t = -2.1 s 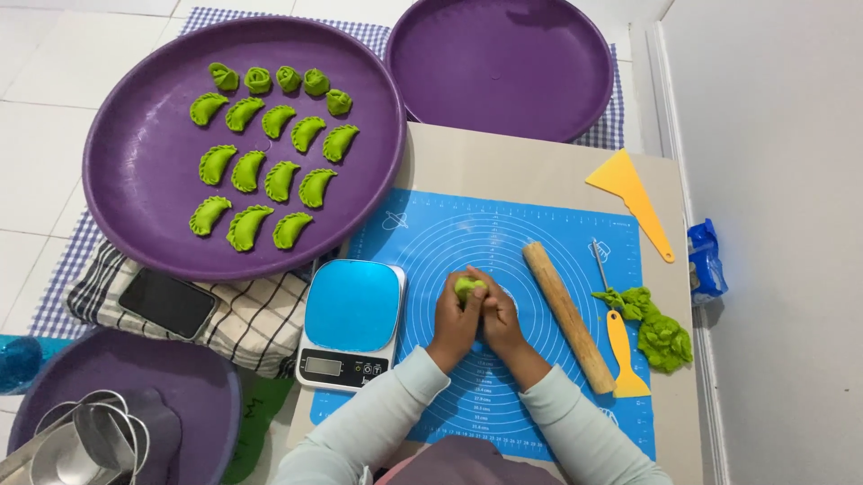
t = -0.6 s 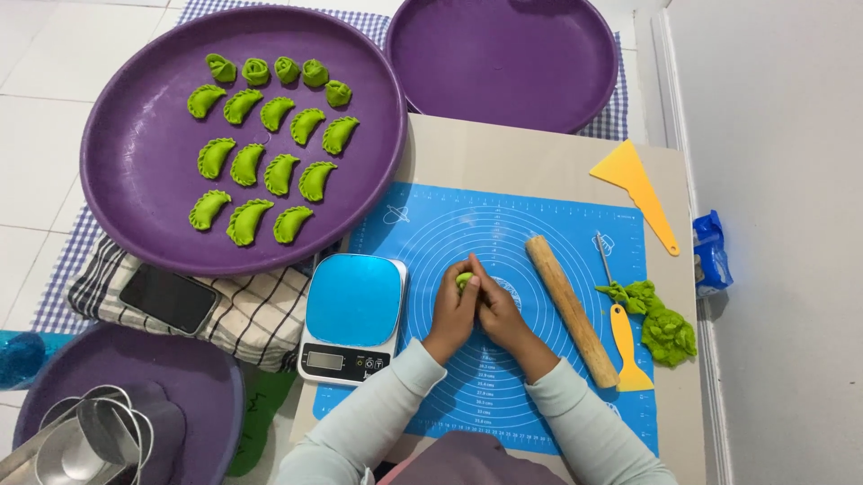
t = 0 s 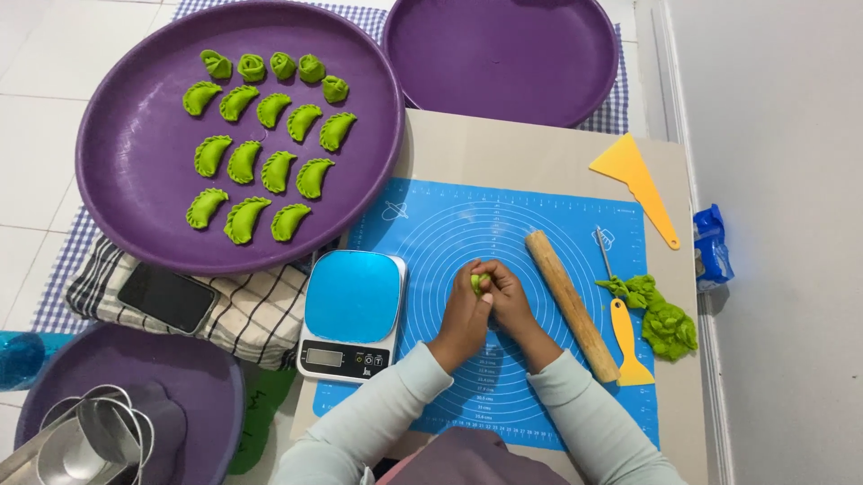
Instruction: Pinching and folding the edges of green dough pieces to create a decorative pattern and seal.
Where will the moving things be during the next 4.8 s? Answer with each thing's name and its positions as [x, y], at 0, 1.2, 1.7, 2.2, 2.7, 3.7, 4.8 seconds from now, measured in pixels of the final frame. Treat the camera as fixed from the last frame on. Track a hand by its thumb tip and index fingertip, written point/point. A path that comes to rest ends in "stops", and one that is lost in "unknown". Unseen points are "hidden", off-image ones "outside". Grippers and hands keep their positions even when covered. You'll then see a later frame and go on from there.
green dough piece: [477, 283] [469, 283] [468, 284] [490, 276] [475, 284] [480, 281] [500, 293]
left hand: [487, 296]/[479, 260] [475, 279]/[471, 257] [460, 277]/[472, 255] [513, 305]/[487, 255] [491, 286]/[477, 260] [486, 280]/[489, 271] [511, 323]/[491, 268]
right hand: [479, 277]/[474, 272] [482, 281]/[459, 272] [465, 297]/[460, 265] [485, 276]/[478, 270] [510, 303]/[479, 252] [488, 284]/[477, 255] [505, 285]/[498, 292]

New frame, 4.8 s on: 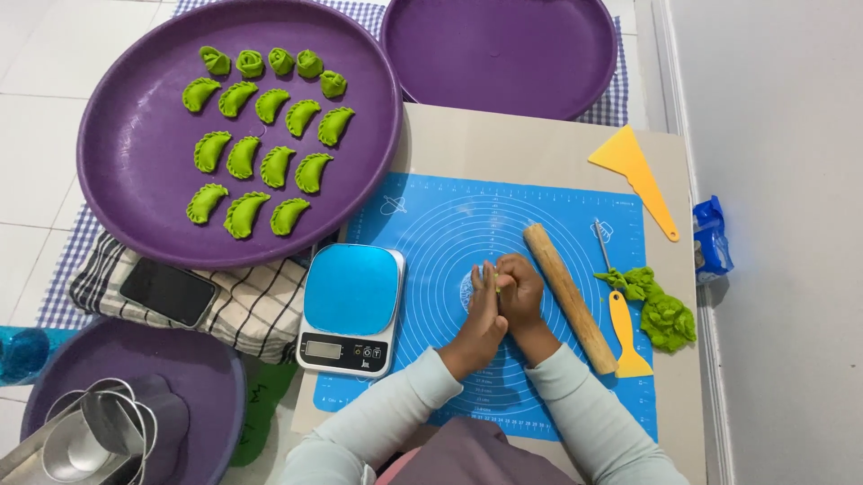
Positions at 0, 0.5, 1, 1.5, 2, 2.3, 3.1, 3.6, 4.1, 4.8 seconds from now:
green dough piece: [498, 286] [520, 281] [467, 270] [458, 287] [464, 292] [456, 291] [459, 280] [472, 278] stops
left hand: [508, 315]/[489, 261] [493, 287]/[496, 272] [468, 268]/[471, 261] [440, 255]/[457, 276] [433, 265]/[478, 265] [437, 257]/[444, 236] [448, 262]/[449, 243] [466, 271]/[460, 247] [465, 268]/[470, 249] [470, 275]/[480, 263]
right hand: [503, 277]/[497, 285] [490, 266]/[521, 280] [474, 276]/[475, 271] [466, 281]/[463, 263] [473, 304]/[457, 269] [450, 298]/[444, 275] [455, 288]/[450, 263] [475, 269]/[461, 262] [476, 270]/[466, 266] [473, 289]/[482, 236]

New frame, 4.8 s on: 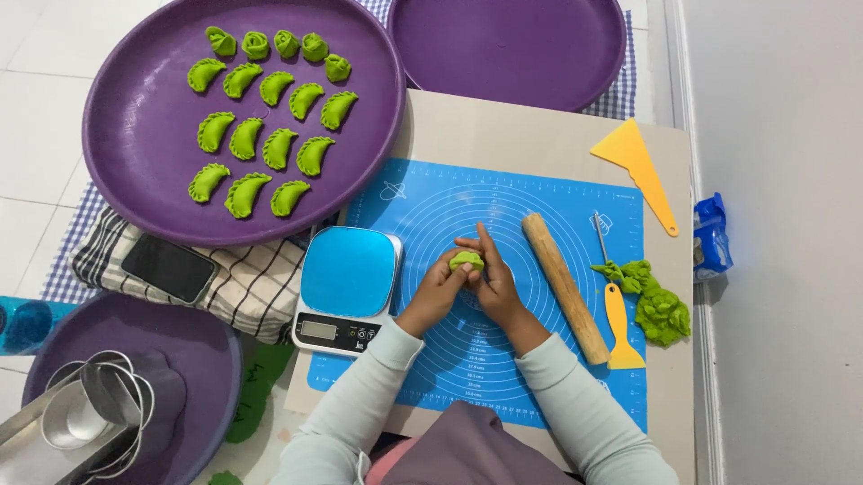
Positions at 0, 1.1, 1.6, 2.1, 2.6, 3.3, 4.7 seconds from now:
green dough piece: [467, 261] [470, 263] [466, 261] [455, 271] [467, 269] [448, 262] [463, 264]
left hand: [468, 261]/[478, 250] [486, 275]/[478, 251] [457, 257]/[474, 257] [444, 248]/[465, 252] [456, 258]/[476, 246] [449, 254]/[453, 239] [450, 254]/[467, 256]
right hand: [470, 275]/[481, 223] [470, 269]/[460, 251] [460, 266]/[451, 250] [464, 265]/[445, 254] [458, 275]/[448, 260] [448, 276]/[450, 244] [466, 277]/[478, 241]

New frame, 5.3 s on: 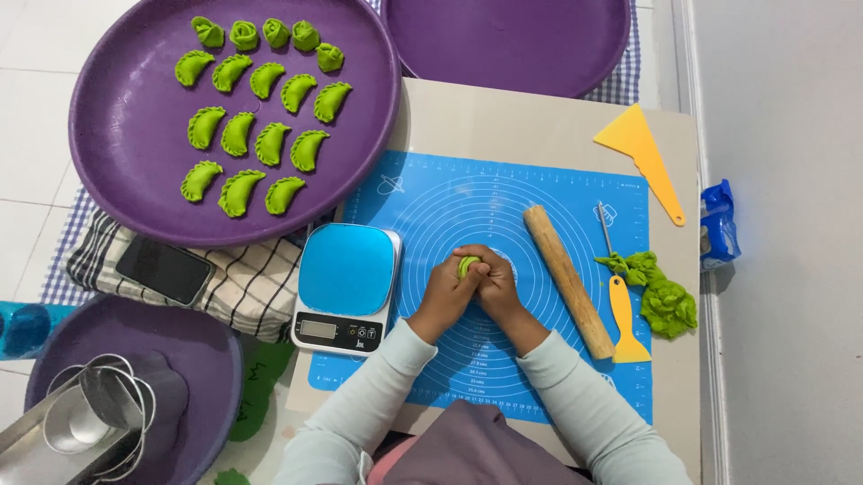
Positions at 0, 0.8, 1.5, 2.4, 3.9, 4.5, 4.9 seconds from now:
green dough piece: [468, 265] [461, 274] [466, 275] [471, 277] [470, 274] [463, 274] [457, 286]
small green dough scrap: hidden hidden hidden hidden [478, 255] [489, 243] [496, 244]
left hand: [484, 262]/[477, 270] [457, 253]/[479, 268] [481, 269]/[481, 290] [473, 267]/[489, 265] [464, 251]/[470, 278] [459, 254]/[472, 259] [447, 245]/[461, 283]
right hand: [470, 258]/[455, 248] [470, 273]/[453, 247] [471, 252]/[464, 264] [481, 253]/[470, 263] [469, 254]/[469, 261] [483, 243]/[484, 230] [489, 241]/[490, 236]

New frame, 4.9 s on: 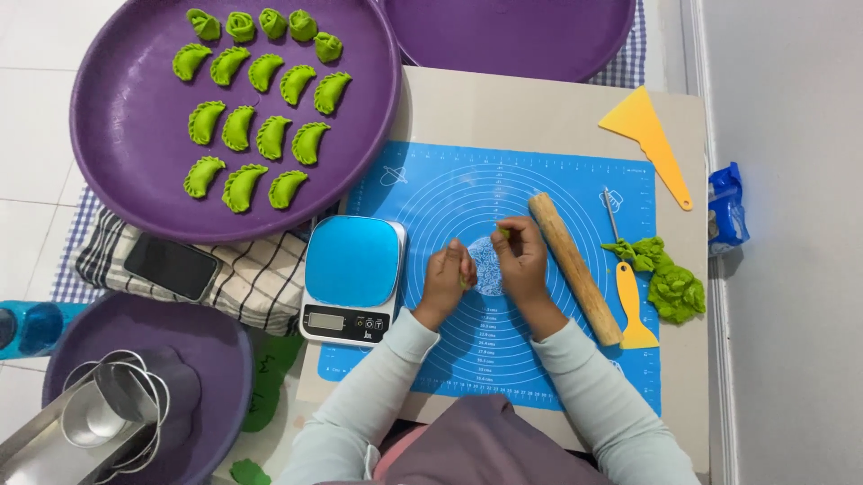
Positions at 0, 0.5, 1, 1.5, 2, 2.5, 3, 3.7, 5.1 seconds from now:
green dough piece: [464, 276] [472, 269] [462, 276] [469, 268] [460, 272] [479, 271] [526, 260] [476, 248] [451, 261]
left hand: [454, 235]/[468, 273] [475, 243]/[472, 247] [462, 241]/[462, 281] [476, 247]/[479, 241] [451, 241]/[460, 262] [466, 249]/[485, 227] [455, 244]/[467, 237] [471, 245]/[475, 246] [434, 231]/[454, 251]
right hand: [495, 230]/[497, 225] [667, 262]/[671, 247] [660, 281]/[665, 272] [677, 284]/[675, 270] [673, 282]/[677, 271] [468, 281]/[475, 254] [495, 241]/[513, 269] [481, 248]/[476, 228] [464, 264]/[470, 267]

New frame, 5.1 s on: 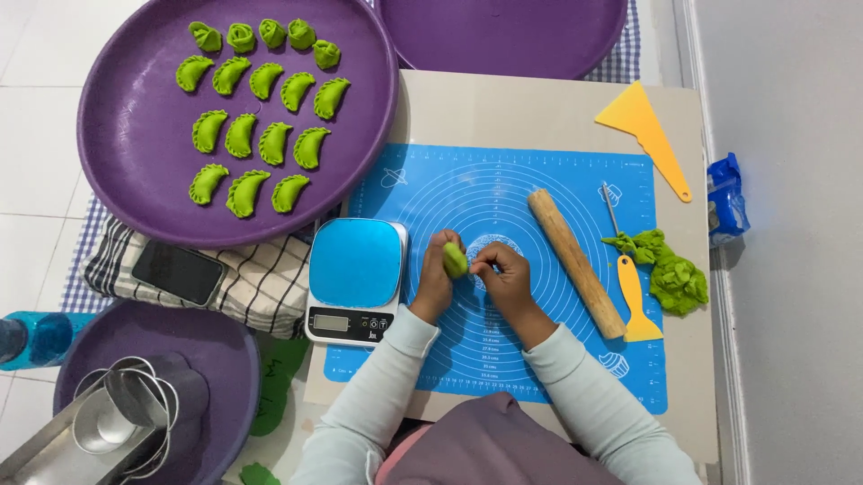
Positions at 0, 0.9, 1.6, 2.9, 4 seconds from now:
green dough piece: [454, 259] [453, 262] hidden [477, 252] [502, 237]
left hand: [437, 230]/[457, 249] [434, 235]/[460, 265] [451, 239]/[477, 229] [472, 254]/[486, 239] [497, 267]/[494, 236]
right hand: [468, 261]/[474, 264] [462, 278]/[459, 251] [562, 230]/[534, 257] [478, 259]/[471, 222] [503, 237]/[488, 231]

